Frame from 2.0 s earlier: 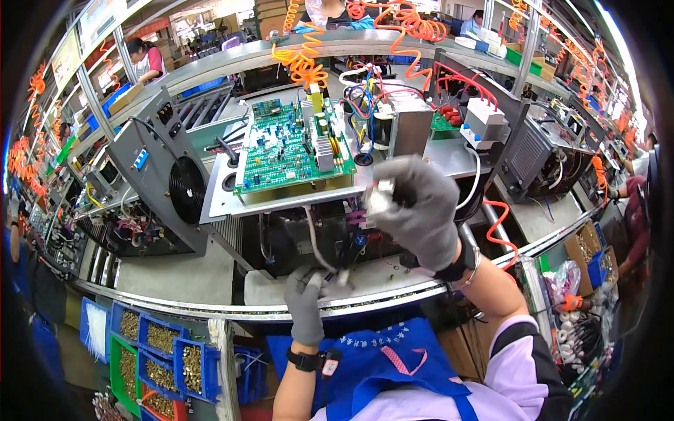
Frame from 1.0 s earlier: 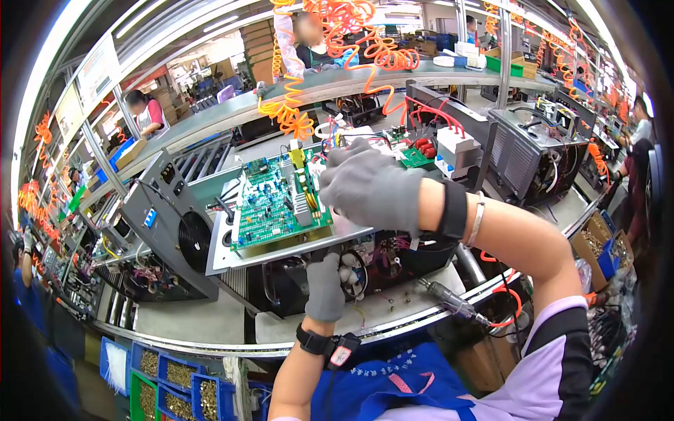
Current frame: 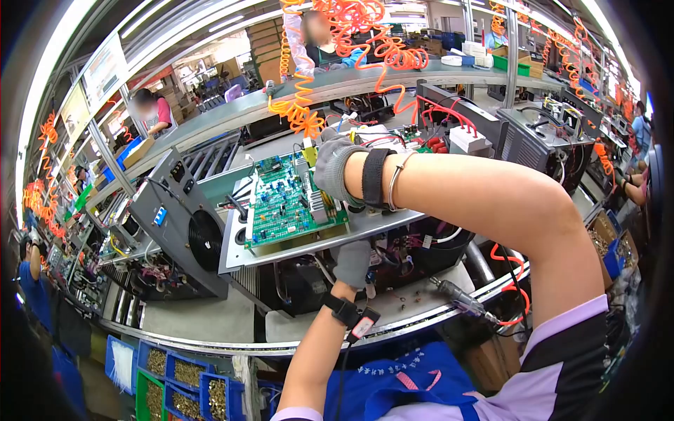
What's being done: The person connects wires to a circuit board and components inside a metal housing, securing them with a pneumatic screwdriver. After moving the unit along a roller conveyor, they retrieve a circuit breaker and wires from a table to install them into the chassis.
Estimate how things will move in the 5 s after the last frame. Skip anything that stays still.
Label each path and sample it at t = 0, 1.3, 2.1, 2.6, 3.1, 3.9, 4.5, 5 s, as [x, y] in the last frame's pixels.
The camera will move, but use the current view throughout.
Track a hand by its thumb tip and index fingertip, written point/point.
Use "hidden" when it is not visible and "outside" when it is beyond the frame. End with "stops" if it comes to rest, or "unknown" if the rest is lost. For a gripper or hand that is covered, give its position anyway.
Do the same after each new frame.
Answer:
multicolored wire bundle with white connectors: hidden hidden [344, 189] [345, 175] [346, 162] [359, 188] [347, 166] [345, 168]
left hand: [364, 245]/[363, 243] [393, 238]/[392, 229] [357, 236]/[354, 256] [359, 240]/[352, 238] [369, 250]/[347, 264] [354, 242]/[346, 251] [338, 277]/[327, 274] [333, 288]/[328, 283]
right hand: [353, 193]/[345, 183] [371, 196]/[366, 188] [352, 178]/[344, 166] [338, 167]/[341, 165] [357, 122]/[358, 127] [365, 157]/[355, 150] [363, 136]/[355, 131] [388, 322]/[383, 307]

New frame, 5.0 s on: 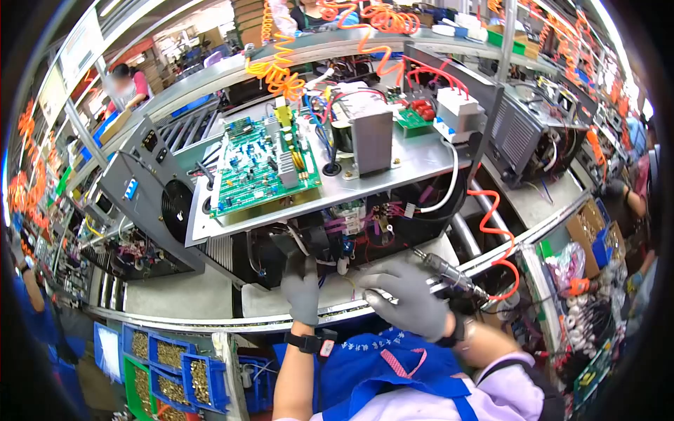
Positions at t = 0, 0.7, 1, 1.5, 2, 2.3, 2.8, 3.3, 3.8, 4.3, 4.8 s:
blue wire with purple sleeve: [321, 280] [321, 280] [321, 280] [321, 280] [321, 280] [321, 280] [321, 280] [321, 280] [321, 280] [304, 281] [346, 246]
left hand: [310, 259]/[305, 253] [309, 255]/[303, 254] [313, 271]/[307, 264] [332, 318]/[326, 307] [367, 296]/[362, 283] [398, 255]/[394, 235] [380, 260]/[379, 251] [381, 265]/[380, 255] [380, 275]/[371, 259] [283, 290]/[285, 280] [350, 246]/[350, 235]
right hand: [369, 299]/[363, 283] [352, 246]/[351, 239] [357, 262]/[354, 254] [411, 291]/[411, 274] [380, 282]/[386, 278] [410, 289]/[416, 287] [418, 270]/[413, 265] [391, 263]/[390, 254] [391, 256]/[387, 250] [388, 245]/[380, 237] [372, 240]/[371, 231]

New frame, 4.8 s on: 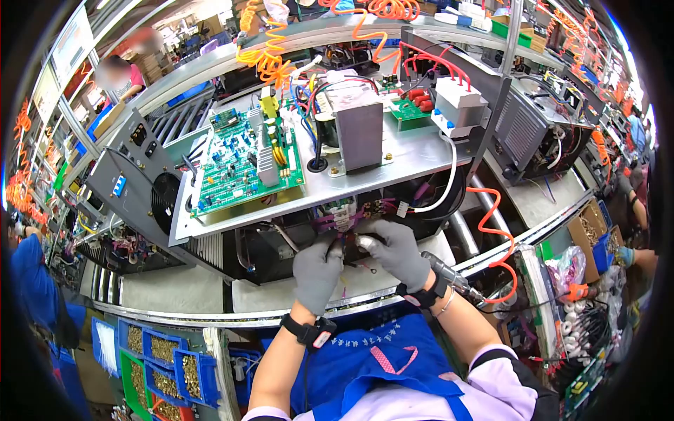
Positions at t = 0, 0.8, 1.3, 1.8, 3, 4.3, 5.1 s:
silver pneumatic screwdriver: [445, 274] [445, 274] hidden hidden hidden [426, 268] [409, 312]
left hand: [338, 246]/[339, 234] [340, 240]/[336, 230] [341, 240]/[337, 224] [340, 237]/[331, 228] [334, 217]/[341, 231] stops
right hand: [361, 241]/[360, 230] [350, 233]/[349, 221] [346, 229]/[349, 218] [349, 223]/[354, 213] [346, 215]/[351, 206] [431, 291]/[428, 252] [418, 335]/[399, 283]

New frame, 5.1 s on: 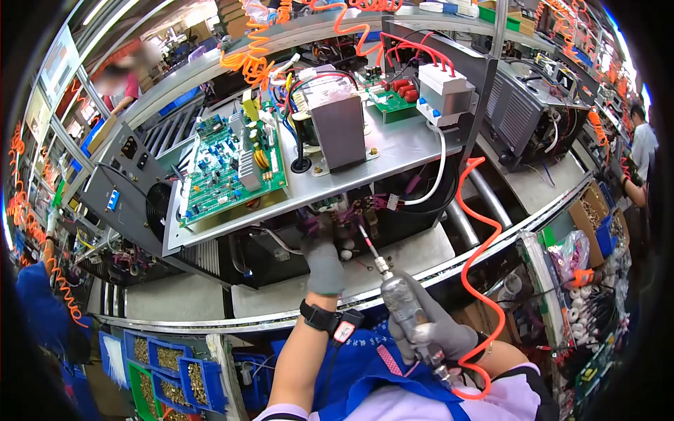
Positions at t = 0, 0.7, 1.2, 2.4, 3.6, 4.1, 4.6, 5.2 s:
silver pneumatic screwdriver: [405, 310] [398, 302] [393, 310] [367, 315] [360, 312] [361, 313] [359, 302] [443, 312]
left hand: [326, 213]/[335, 225] [323, 216]/[334, 219] [288, 254]/[326, 224] [299, 256]/[328, 220] [284, 267]/[277, 252] [294, 267]/[283, 249] [307, 272]/[289, 249] [376, 279]/[372, 266]
right hand: [414, 335]/[394, 281] [421, 288]/[386, 297] [404, 304]/[370, 303] [365, 326]/[358, 276] [355, 322]/[350, 273] [356, 321]/[351, 274] [361, 309]/[341, 268] [437, 333]/[444, 287]

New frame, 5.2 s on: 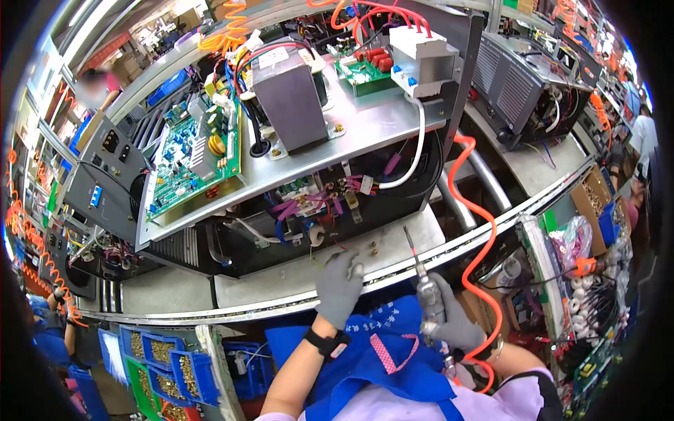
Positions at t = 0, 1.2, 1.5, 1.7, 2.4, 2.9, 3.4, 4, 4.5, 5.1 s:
silver pneumatic screwdriver: [432, 305] [390, 339] [393, 344] [397, 343] [416, 311] [373, 310] [357, 308] [308, 312] [282, 309] [298, 312]
thin red wire with ring terminal: [343, 251] [343, 251] [343, 251] [343, 251] [330, 239] [321, 230] [314, 222] hidden hidden hidden
small brass screw: [372, 250] [333, 279] [335, 287] [342, 288] [377, 217] [317, 230] [309, 220] hidden hidden hidden
left hand: [359, 267]/[355, 253] [324, 275]/[333, 273] [331, 280]/[336, 281] [339, 280]/[341, 284] [348, 248]/[348, 239] [318, 235]/[314, 221] [311, 229]/[307, 216] [287, 301]/[285, 281] [267, 370]/[289, 377] [291, 370]/[310, 372]
right hand: [424, 328]/[433, 277] [390, 370]/[383, 317] [395, 375]/[384, 321] [398, 373]/[390, 320] [412, 347]/[411, 281] [373, 339]/[363, 280] [350, 328]/[349, 272] [295, 326]/[309, 286] [271, 320]/[271, 301] [284, 322]/[288, 299]

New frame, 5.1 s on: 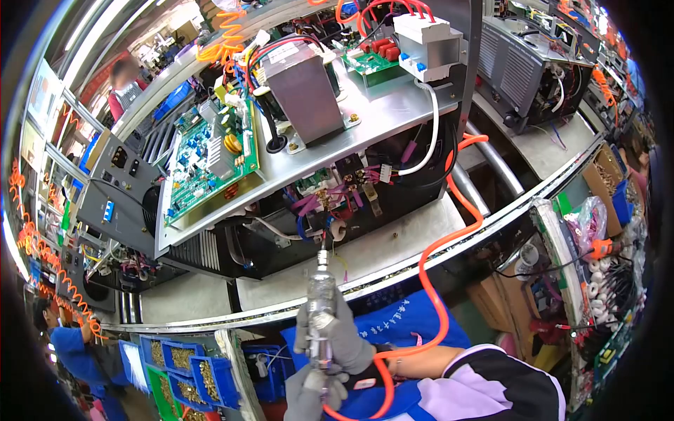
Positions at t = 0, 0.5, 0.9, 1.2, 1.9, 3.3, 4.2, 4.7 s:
silver pneumatic screwdriver: [321, 308] [370, 308] [327, 309] [325, 309] [337, 308] [365, 299] [420, 324] [431, 319]
small brass screw: [394, 236] [394, 236] [394, 236] [394, 236] [394, 236] [394, 236] [346, 264] [360, 259]
left hand: [317, 367]/[336, 368] [320, 262]/[327, 237] [313, 223]/[331, 208] [304, 224]/[324, 210] [299, 225]/[328, 208] [397, 247]/[392, 234] [332, 256]/[346, 255] [353, 256]/[362, 254]
right hand: [308, 319]/[310, 296] [368, 294]/[349, 303] [314, 316]/[319, 287] [315, 316]/[316, 290] [327, 312]/[328, 283] [356, 313]/[350, 281] [422, 349]/[399, 311] [434, 343]/[413, 306]

